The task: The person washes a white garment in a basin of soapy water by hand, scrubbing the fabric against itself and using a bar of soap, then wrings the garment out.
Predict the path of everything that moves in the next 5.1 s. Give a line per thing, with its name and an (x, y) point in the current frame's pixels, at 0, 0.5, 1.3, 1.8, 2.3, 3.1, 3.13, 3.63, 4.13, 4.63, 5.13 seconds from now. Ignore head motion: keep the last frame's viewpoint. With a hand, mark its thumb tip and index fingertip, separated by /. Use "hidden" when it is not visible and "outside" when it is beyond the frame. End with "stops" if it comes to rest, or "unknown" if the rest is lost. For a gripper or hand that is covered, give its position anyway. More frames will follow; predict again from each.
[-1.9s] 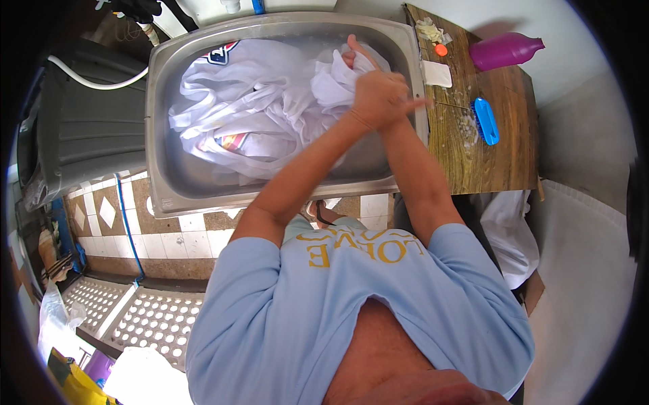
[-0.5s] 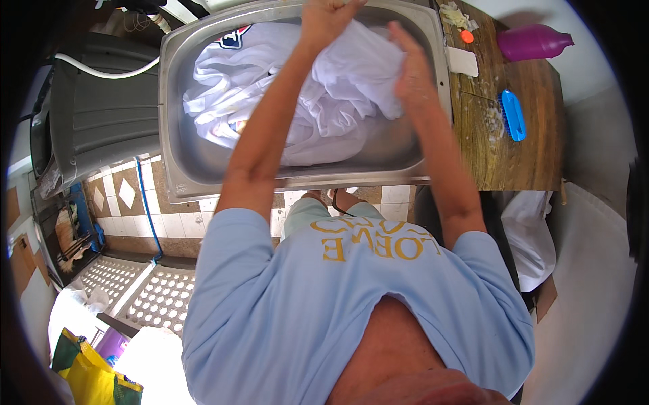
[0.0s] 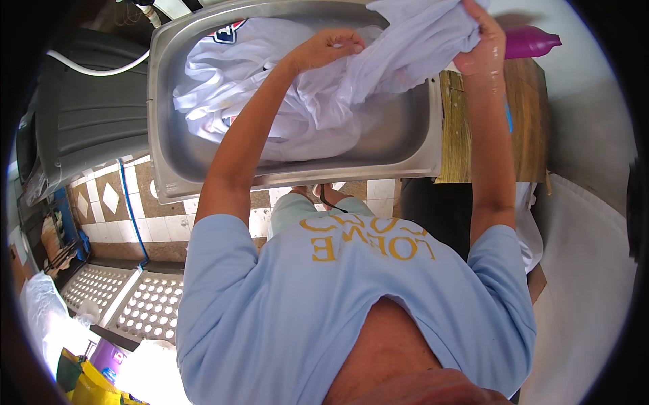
white tank top with red and yellow logo: (396, 53) (363, 43) (325, 34) (315, 76) (314, 65) (327, 38) (332, 38) (323, 45) (377, 18) (375, 10) (360, 33)
left hand: (357, 46)/(362, 37) (300, 14)/(310, 8) (270, 28)/(262, 3) (253, 74)/(249, 44) (241, 47)/(243, 35) (370, 1)/(376, 4) outside outside outside outside (271, 31)/(258, 15)

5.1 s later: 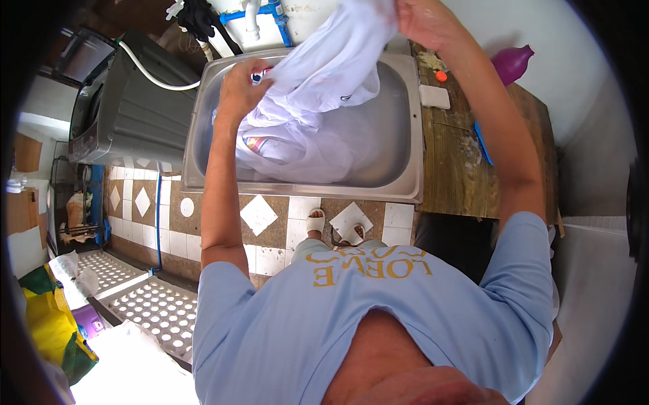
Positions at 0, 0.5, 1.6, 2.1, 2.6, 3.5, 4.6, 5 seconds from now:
white tank top with red and yellow logo: (327, 69) (305, 83) (284, 61) (316, 75) (343, 90) (352, 125) (350, 117) (353, 113)
left hand: (276, 71)/(269, 59) (305, 40)/(310, 41) unknown
right hand: outside (342, 81)/(345, 63) unknown

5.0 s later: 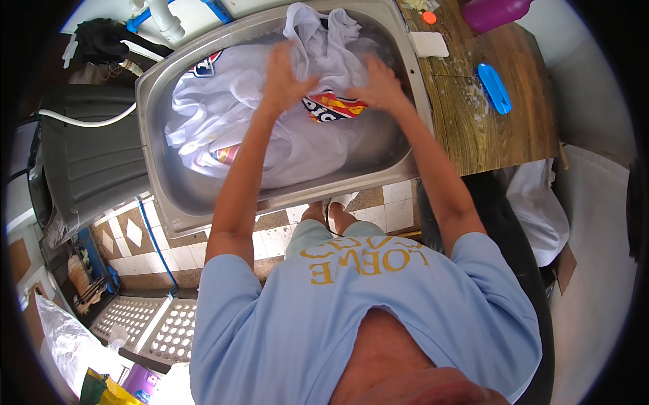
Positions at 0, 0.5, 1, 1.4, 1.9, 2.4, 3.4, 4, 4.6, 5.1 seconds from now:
white tank top with red and yellow logo: (330, 81) (344, 68) (334, 71) (324, 64) (327, 63) (325, 59) (325, 102) (327, 94) (336, 107) (344, 58)
left hand: (316, 70)/(297, 39) (371, 53)/(364, 50) (301, 65)/(293, 51) (275, 42)/(277, 37) (297, 61)/(302, 57) (333, 42)/(324, 48) (315, 66)/(306, 65) (297, 52)/(293, 45) (304, 58)/(298, 52) (340, 3)/outside
right hand: (357, 71)/(368, 51) (363, 48)/(344, 47) (356, 85)/(378, 71) (382, 63)/(367, 60) (358, 53)/(346, 54) (321, 46)/(304, 48) (347, 59)/(358, 56) outside (326, 55)/(328, 41) outside

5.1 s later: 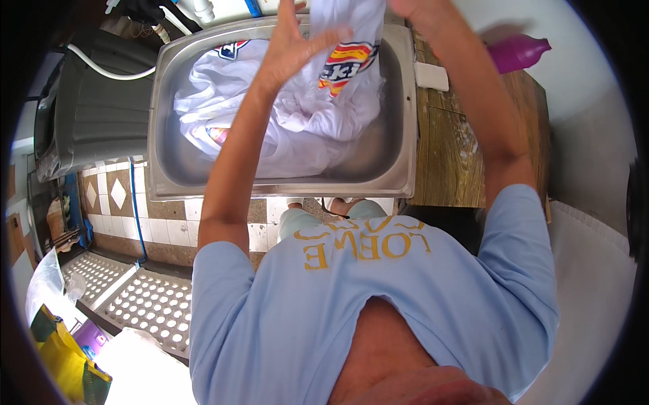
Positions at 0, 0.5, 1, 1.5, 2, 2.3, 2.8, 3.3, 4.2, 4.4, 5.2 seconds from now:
white tank top with red and yellow logo: (340, 73) (336, 42) (305, 64) (341, 23) (339, 66) (318, 70) (298, 75) (306, 70) (295, 78) (301, 85) (152, 177)
left hand: (347, 24)/outside (326, 28)/(324, 17) outside (300, 49)/(279, 34) (307, 101)/(296, 65) (282, 66)/(284, 60) (262, 61)/(277, 53) (272, 55)/(268, 45) (349, 126)/(355, 114) (347, 134)/(353, 122) (115, 190)/(121, 178)

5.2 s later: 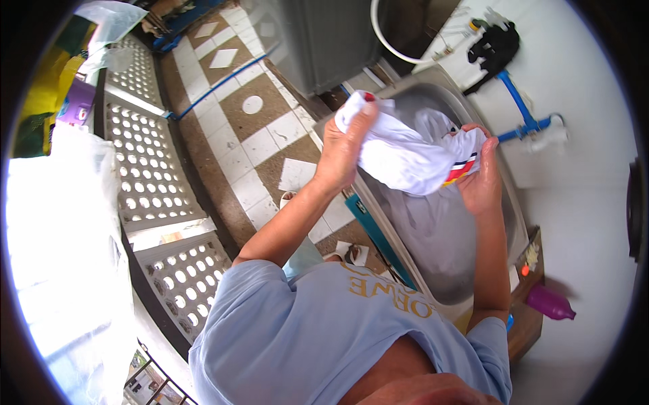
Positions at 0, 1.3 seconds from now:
white tank top with red and yellow logo: (406, 157) (153, 19)
left hand: (372, 108)/(383, 110) (116, 18)/(119, 18)
right hand: (494, 136)/(462, 129) (195, 24)/(197, 22)

